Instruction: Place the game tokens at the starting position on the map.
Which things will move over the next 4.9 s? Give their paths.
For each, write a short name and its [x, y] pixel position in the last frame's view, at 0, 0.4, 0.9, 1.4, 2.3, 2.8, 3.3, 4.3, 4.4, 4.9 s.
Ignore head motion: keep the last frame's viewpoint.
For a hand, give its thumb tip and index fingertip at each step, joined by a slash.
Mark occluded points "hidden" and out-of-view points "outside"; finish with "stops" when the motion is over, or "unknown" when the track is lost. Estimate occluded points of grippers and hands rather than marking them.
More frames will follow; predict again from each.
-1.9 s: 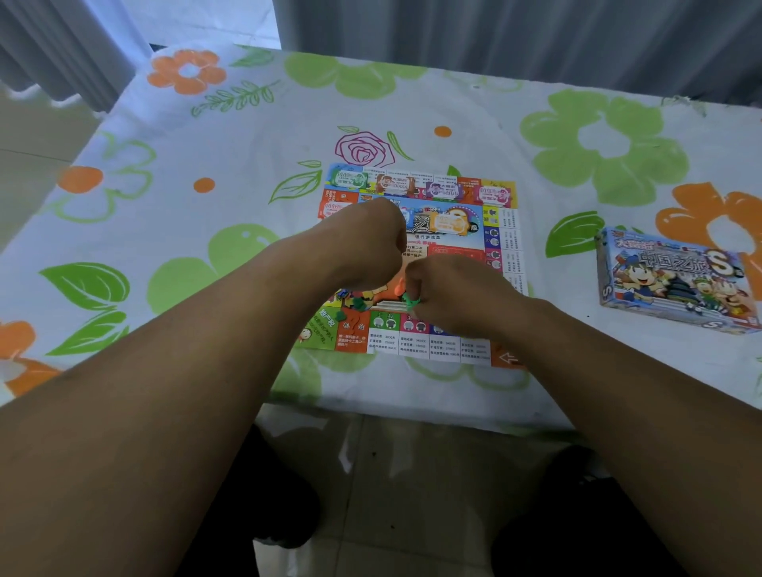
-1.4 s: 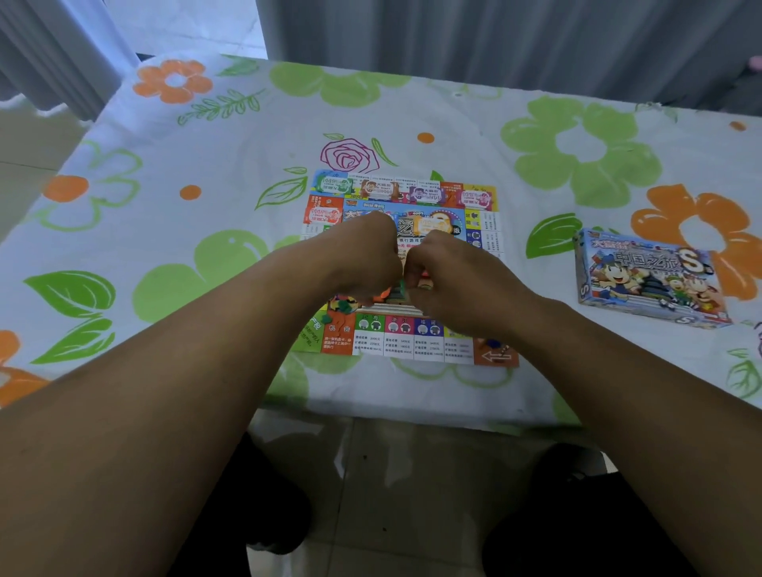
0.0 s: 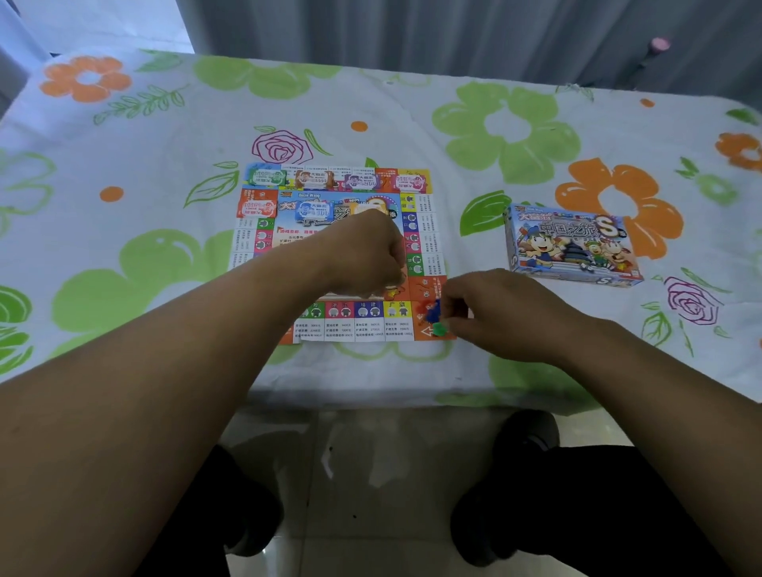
red pawn: hidden hidden hidden hidden [337, 269] [431, 274] [447, 321] [443, 327] stops
left hand: [401, 274]/[394, 279] [402, 269]/[385, 274] [387, 259]/[379, 263] [313, 236]/[324, 242] [300, 235]/[310, 240] [364, 243]/[369, 250] [375, 247]/[379, 252] [369, 243]/[372, 247] [366, 246]/[370, 250] [306, 240]/[325, 243]
right hand: [446, 316]/[450, 319] [426, 316]/[436, 315] [424, 314]/[429, 307] [363, 270]/[356, 270] [343, 253]/[338, 262] [429, 270]/[430, 270] [448, 317]/[452, 317] [457, 308]/[458, 309] [449, 297]/[454, 300] [374, 281]/[367, 272]

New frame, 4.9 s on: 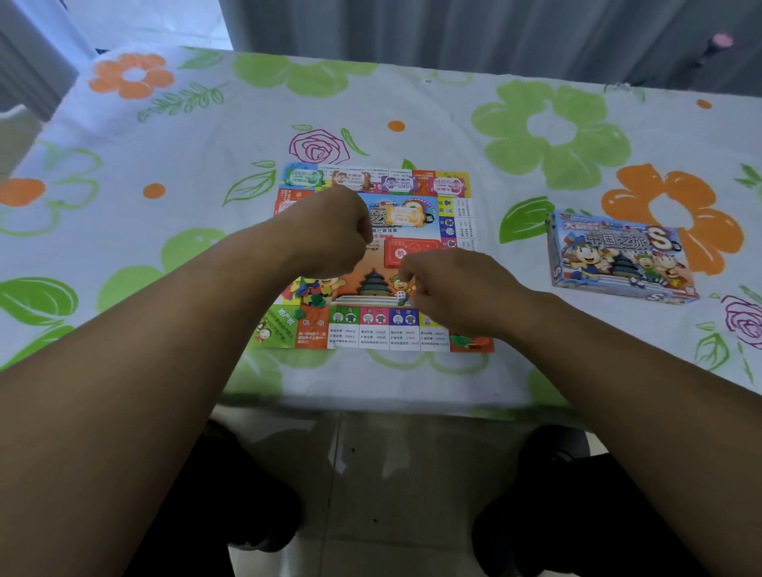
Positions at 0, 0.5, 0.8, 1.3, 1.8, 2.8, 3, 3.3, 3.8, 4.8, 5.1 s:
small white die: [401, 295] [399, 296] [415, 257] hidden hidden hidden hidden hidden hidden hidden hidden
bunch of small colorful tokens: [310, 294] [310, 294] [310, 294] [310, 294] [310, 294] [310, 294] [310, 294] [298, 277] stops
left hand: [347, 245]/[364, 249] [346, 245]/[363, 248] [346, 245]/[369, 245] [381, 232]/[395, 229] [380, 232]/[392, 233] [306, 305]/[296, 256] [308, 315]/[294, 258] [304, 300]/[301, 257] [298, 297]/[293, 268] [295, 281]/[293, 278] [297, 287]/[297, 280]
right hand: [412, 288]/[405, 278] [397, 294]/[399, 286] [418, 253]/[420, 257] [439, 215]/[441, 218] [445, 218]/[441, 217] [323, 302]/[309, 253] [321, 305]/[309, 259] [312, 303]/[299, 262] [314, 303]/[301, 262] [309, 294]/[306, 277] [313, 294]/[310, 282]

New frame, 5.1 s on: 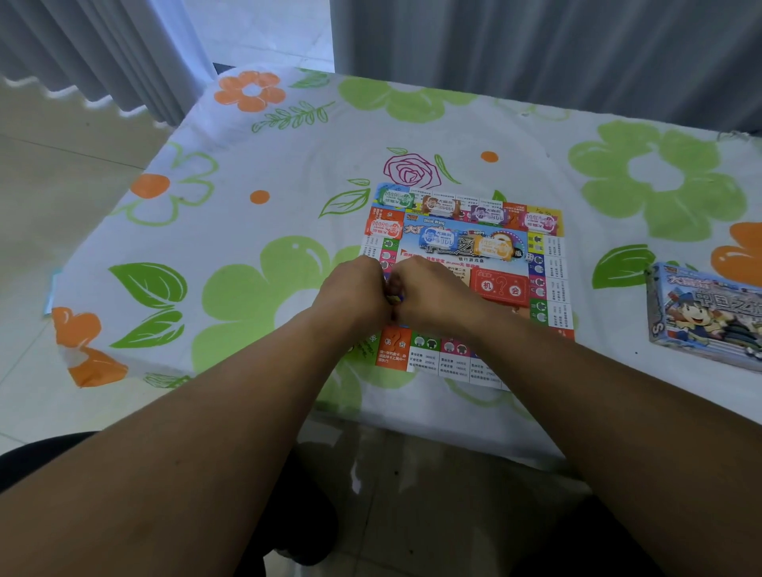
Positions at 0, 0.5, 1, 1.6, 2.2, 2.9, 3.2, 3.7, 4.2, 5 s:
bunch of small colorful tokens: [391, 297] [393, 297] [401, 289] [375, 285] [361, 306] [360, 308] [359, 308] [359, 308] [374, 301] hidden
left hand: [382, 305]/[381, 297] [384, 305]/[383, 299] [387, 303]/[391, 296] [384, 263]/[401, 261] [371, 267]/[375, 283] [367, 276]/[376, 288] [367, 277]/[375, 288] [369, 277]/[378, 287] [380, 273]/[394, 285] [381, 281]/[375, 292]
right hand: [395, 313]/[396, 303] [400, 311]/[402, 300] [404, 293]/[402, 284] [386, 264]/[375, 265] [396, 318]/[393, 282] [382, 299]/[382, 294] [397, 298]/[385, 294] [403, 302]/[397, 298] [412, 274]/[403, 268] [405, 308]/[406, 298]

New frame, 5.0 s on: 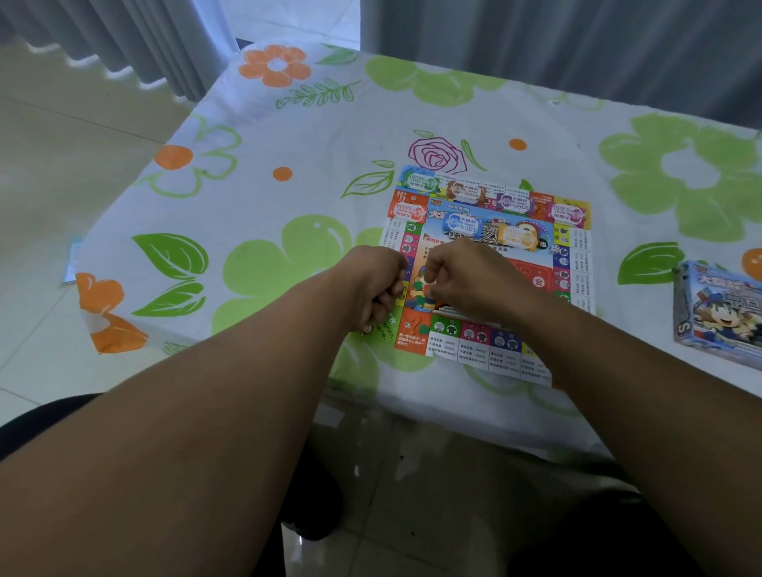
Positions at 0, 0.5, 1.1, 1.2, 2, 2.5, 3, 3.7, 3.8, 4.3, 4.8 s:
left hand: [404, 265]/[399, 274] [401, 269]/[398, 283] [402, 270]/[401, 280] [401, 268]/[399, 277] [400, 270]/[396, 282] [401, 269]/[399, 283] [402, 270]/[398, 282] [401, 271]/[397, 283] [401, 270]/[397, 283] [411, 240]/[428, 248] [417, 241]/[444, 249]
right hand: [425, 293]/[427, 283] [445, 276]/[445, 276] [459, 271]/[447, 269] [434, 296]/[431, 275] [413, 288]/[414, 280] [436, 279]/[423, 265] [423, 270]/[423, 269] [454, 272]/[446, 266] [455, 273]/[449, 272] [450, 249]/[448, 252] [451, 266]/[440, 260]

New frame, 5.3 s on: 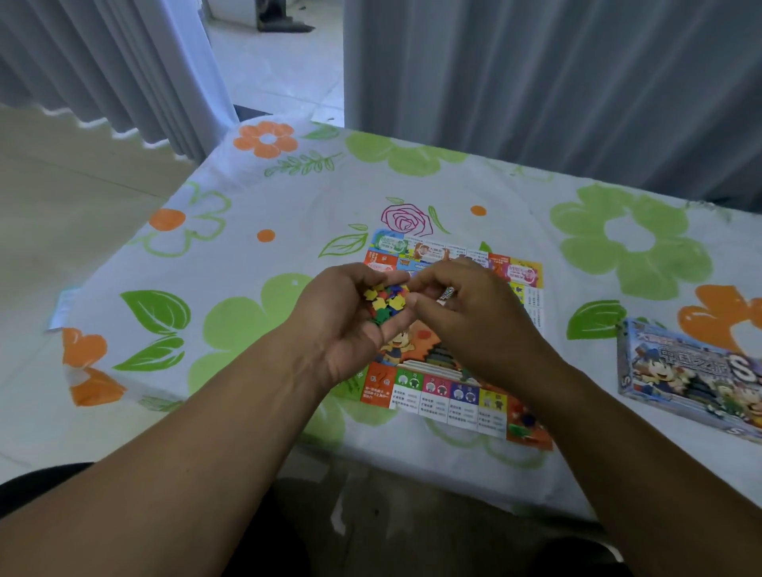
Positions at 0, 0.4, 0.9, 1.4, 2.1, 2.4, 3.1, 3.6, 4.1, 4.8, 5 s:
bunch of small colorful tokens: [386, 301] [398, 320] [370, 329] [335, 316] [363, 327] [387, 334] [388, 332] [373, 332] [376, 336] [391, 340] [390, 341]
yellow star token: hidden hidden hidden hidden hidden [407, 327] [443, 340] [426, 360] stops
left hand: [390, 285]/[413, 277] [405, 306]/[428, 297] [376, 316]/[402, 308] [344, 304]/[364, 298] [370, 322]/[390, 309] [398, 320]/[422, 318] [399, 320]/[415, 315] [391, 323]/[404, 312] [393, 326]/[403, 311] [406, 329]/[424, 324] [404, 331]/[422, 325]
right hand: [412, 294]/[409, 293] [417, 308]/[395, 297] [394, 299]/[387, 301] [395, 349]/[391, 356] [388, 306]/[384, 301] [398, 337]/[403, 322] [440, 338]/[445, 336] [421, 358]/[427, 358] [432, 331]/[422, 331] [410, 324]/[403, 316] [409, 325]/[403, 318]

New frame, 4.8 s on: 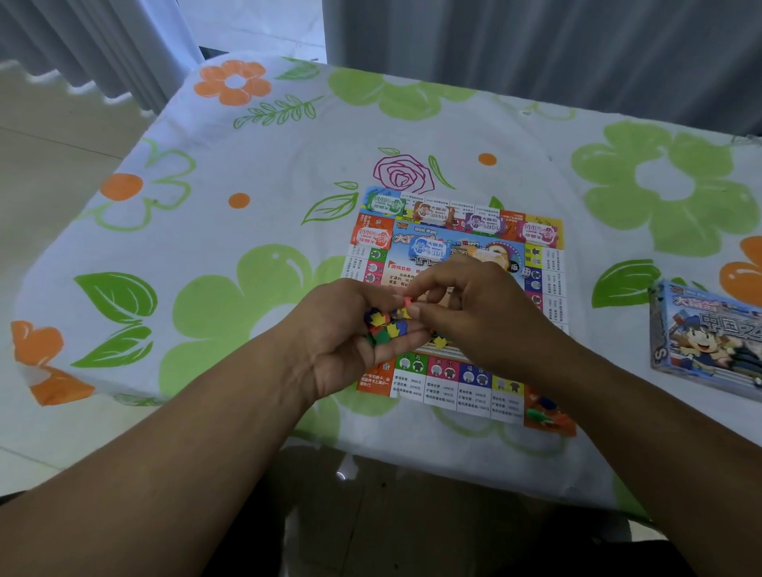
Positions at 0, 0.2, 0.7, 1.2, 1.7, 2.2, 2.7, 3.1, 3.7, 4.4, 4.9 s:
bunch of small colorful tokens: [387, 325] [386, 326] [361, 316] [365, 317] [378, 324] [371, 321] [382, 326] [386, 323] [369, 317] [385, 325] [386, 320]
small red token: [408, 302] [407, 303] [424, 309] [424, 309] [424, 309] [424, 309] [424, 309] [424, 309] [424, 309] hidden hidden
left hand: [404, 311]/[426, 304] [403, 313]/[424, 305] [369, 304]/[390, 291] [370, 305]/[394, 295] [385, 310]/[407, 305] [378, 300]/[406, 305] [392, 284]/[416, 290] [391, 288]/[414, 290] [368, 281]/[398, 292] [390, 290]/[413, 297] [390, 296]/[416, 302]
right hand: [409, 304]/[401, 295] [408, 305]/[401, 297] [438, 309]/[435, 308] [418, 285]/[413, 281] [408, 306]/[408, 305] [431, 325]/[427, 326] [394, 329]/[383, 314] [395, 312]/[385, 307] [431, 327]/[428, 335] [395, 318]/[392, 311] [418, 280]/[419, 284]

